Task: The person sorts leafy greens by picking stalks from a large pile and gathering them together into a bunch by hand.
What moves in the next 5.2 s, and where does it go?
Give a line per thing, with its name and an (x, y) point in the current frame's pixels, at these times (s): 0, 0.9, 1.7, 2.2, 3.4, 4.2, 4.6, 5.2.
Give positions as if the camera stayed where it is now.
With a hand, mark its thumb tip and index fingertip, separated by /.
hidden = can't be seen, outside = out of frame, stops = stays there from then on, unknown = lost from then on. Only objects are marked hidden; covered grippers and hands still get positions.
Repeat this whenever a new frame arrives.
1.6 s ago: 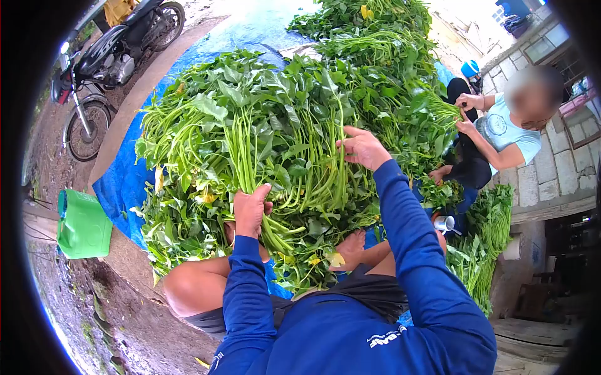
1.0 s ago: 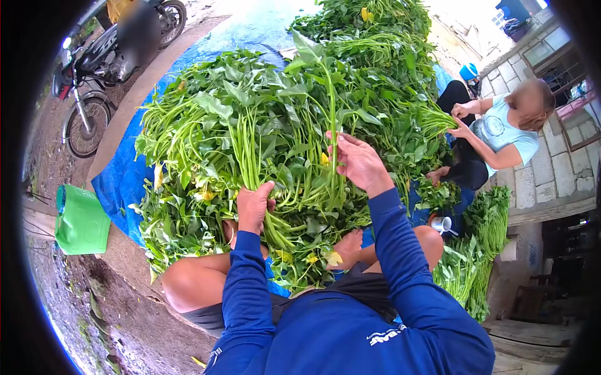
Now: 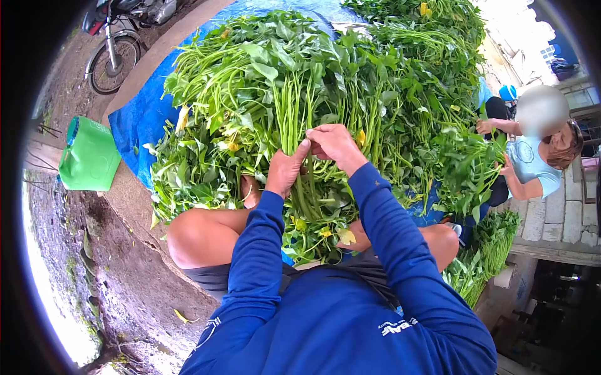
bunch of leafy green stalks: (288, 117) (282, 111) (289, 106) (292, 106) (279, 125) (288, 126) (289, 122) (286, 115)
leafy green stalk: hidden (356, 99) (389, 66) (389, 72) (295, 115) hidden hidden hidden
left hand: (309, 144)/(307, 146) (299, 146)/(295, 154) (303, 149)/(300, 151) (305, 148)/(301, 156) (302, 150)/(291, 148) (308, 152)/(303, 156) (304, 153)/(304, 159) (300, 144)/(298, 150)
right hand: (308, 131)/(308, 138) (358, 108)/(360, 107) (395, 65)/(385, 63) (391, 55)/(388, 58) (293, 112)/(291, 114) (304, 191)/(303, 189) (319, 173)/(320, 160) (324, 182)/(325, 184)

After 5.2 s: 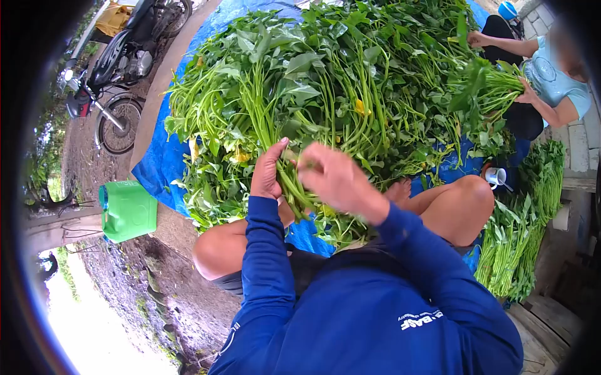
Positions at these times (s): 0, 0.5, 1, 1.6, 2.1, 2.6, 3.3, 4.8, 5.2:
bunch of leafy green stalks: (260, 117) (272, 114) (263, 115) (231, 114) (217, 123) (219, 126) (237, 123) (245, 116) (254, 125)
leafy green stalk: hidden hidden hidden hidden hidden (332, 90) (310, 87) (268, 115) hidden
left hand: (284, 139)/(285, 145) (296, 144)/(295, 146) (287, 138)/(289, 142) (258, 125)/(261, 131) (244, 131)/(245, 138) (250, 133)/(254, 146) (267, 138)/(268, 141) (272, 133)/(278, 142) (283, 143)/(282, 141)
right hand: (301, 173)/(304, 173) (296, 122)/(300, 124) (322, 136)/(314, 138) (335, 183)/(331, 168) (327, 217)/(328, 214) (335, 98)/(335, 99) (311, 77)/(310, 77) (265, 121)/(269, 98) (283, 121)/(269, 103)

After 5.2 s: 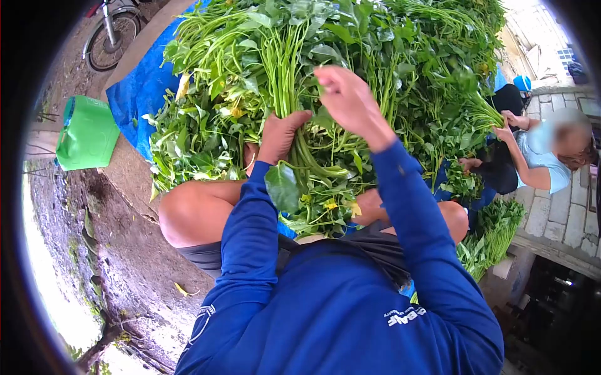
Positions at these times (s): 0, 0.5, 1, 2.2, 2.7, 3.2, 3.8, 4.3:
bunch of leafy green stalks: (284, 82) (272, 74) (265, 71) (286, 80) (281, 90) (268, 67) (301, 67) (264, 62)
leafy green stalk: hidden hidden (348, 101) (330, 46) (294, 91) hidden hidden hidden
left hand: (307, 113)/(303, 111) (298, 101)/(295, 103) (290, 95)/(287, 97) (310, 110)/(310, 111) (308, 118)/(315, 124) (285, 98)/(285, 106) (313, 105)/(317, 111) (286, 89)/(285, 98)
right hand: (326, 92)/(320, 68) (326, 216)/(317, 203) (350, 121)/(350, 120) (342, 82)/(343, 76) (306, 131)/(314, 111) (397, 147)/(396, 139) (362, 130)/(369, 113) (325, 232)/(325, 226)

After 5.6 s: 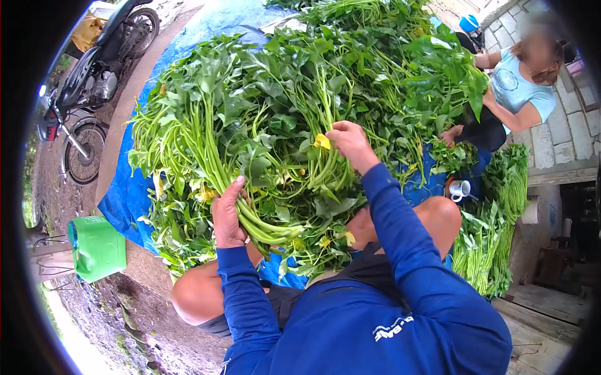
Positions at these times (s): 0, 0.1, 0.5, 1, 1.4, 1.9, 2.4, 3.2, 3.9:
bunch of leafy green stalks: (208, 157) (212, 156) (216, 156) (222, 158) (228, 165) (214, 169) (209, 166) (196, 167) (213, 159)
leafy green stalk: (329, 117) (334, 109) (307, 86) (267, 125) (242, 170) hidden hidden hidden hidden
leafy green stalk: hidden hidden hidden hidden hidden hidden hidden (344, 139) (372, 102)
left hand: (237, 177)/(239, 187) (240, 175)/(242, 185) (252, 178)/(248, 180) (258, 178)/(257, 182) (252, 181)/(255, 180) (248, 179)/(249, 183) (247, 181)/(241, 181) (229, 174)/(230, 179) (244, 176)/(247, 182)
right hand: (327, 134)/(331, 131) (330, 133)/(335, 126) (323, 132)/(322, 118) (284, 169)/(284, 153) (273, 207)/(271, 194) (308, 228)/(303, 218) (308, 235)/(301, 224) (347, 154)/(353, 152) (386, 133)/(384, 112)

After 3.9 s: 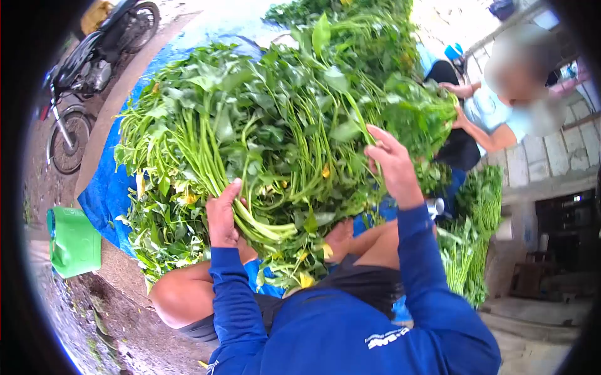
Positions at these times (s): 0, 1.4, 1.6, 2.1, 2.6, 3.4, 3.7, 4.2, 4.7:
bunch of leafy green stalks: (207, 159) (220, 164) (218, 165) (208, 172) (200, 168) (210, 159) (212, 163) (215, 161) (218, 153)
leafy green stalk: (360, 120) (237, 164) hidden hidden hidden hidden hidden hidden hidden
leafy green stalk: hidden hidden hidden hidden (325, 147) (351, 133) (337, 150) (330, 129) (330, 116)
left hand: (235, 180)/(236, 186) (243, 184)/(256, 182) (237, 188)/(243, 183) (241, 188)/(246, 194) (233, 183)/(237, 194) (243, 182)/(243, 188) (246, 188)/(245, 193) (246, 191)/(234, 187) (253, 182)/(236, 183)
right hand: (370, 148)/(369, 129) (261, 194)/(249, 174) (255, 198)/(257, 171) (289, 199)/(286, 194) (326, 161)/(327, 162) (374, 169)/(368, 158) (345, 161)/(338, 151) (347, 157)/(340, 148) (343, 142)/(345, 128)

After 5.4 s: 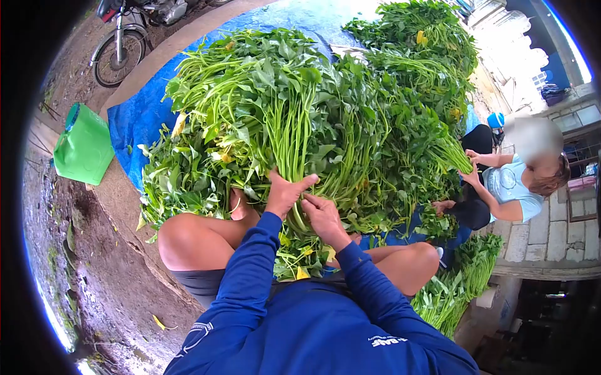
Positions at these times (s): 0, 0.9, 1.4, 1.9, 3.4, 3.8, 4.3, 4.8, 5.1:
bunch of leafy green stalks: (289, 141) (280, 136) (270, 136) (265, 129) (288, 133) (284, 135) (281, 142) stops
leafy green stalk: hidden hidden hidden hidden (394, 139) (370, 115) (300, 152) hidden hidden
left hand: (307, 174)/(292, 166) (304, 161)/(300, 166) (298, 163)/(290, 164) (292, 161)/(285, 162) (306, 169)/(299, 166) (304, 169)/(300, 171) (298, 167)/(300, 167) (296, 166)/(299, 168) (304, 168)/(302, 171)
right hand: (304, 202)/(303, 196) (331, 223)/(329, 218) (331, 226)/(332, 218) (330, 231)/(327, 231) (394, 154)/(395, 146) (376, 135)/(378, 123) (303, 179)/(308, 157) (307, 185)/(309, 181) (315, 188)/(314, 185)

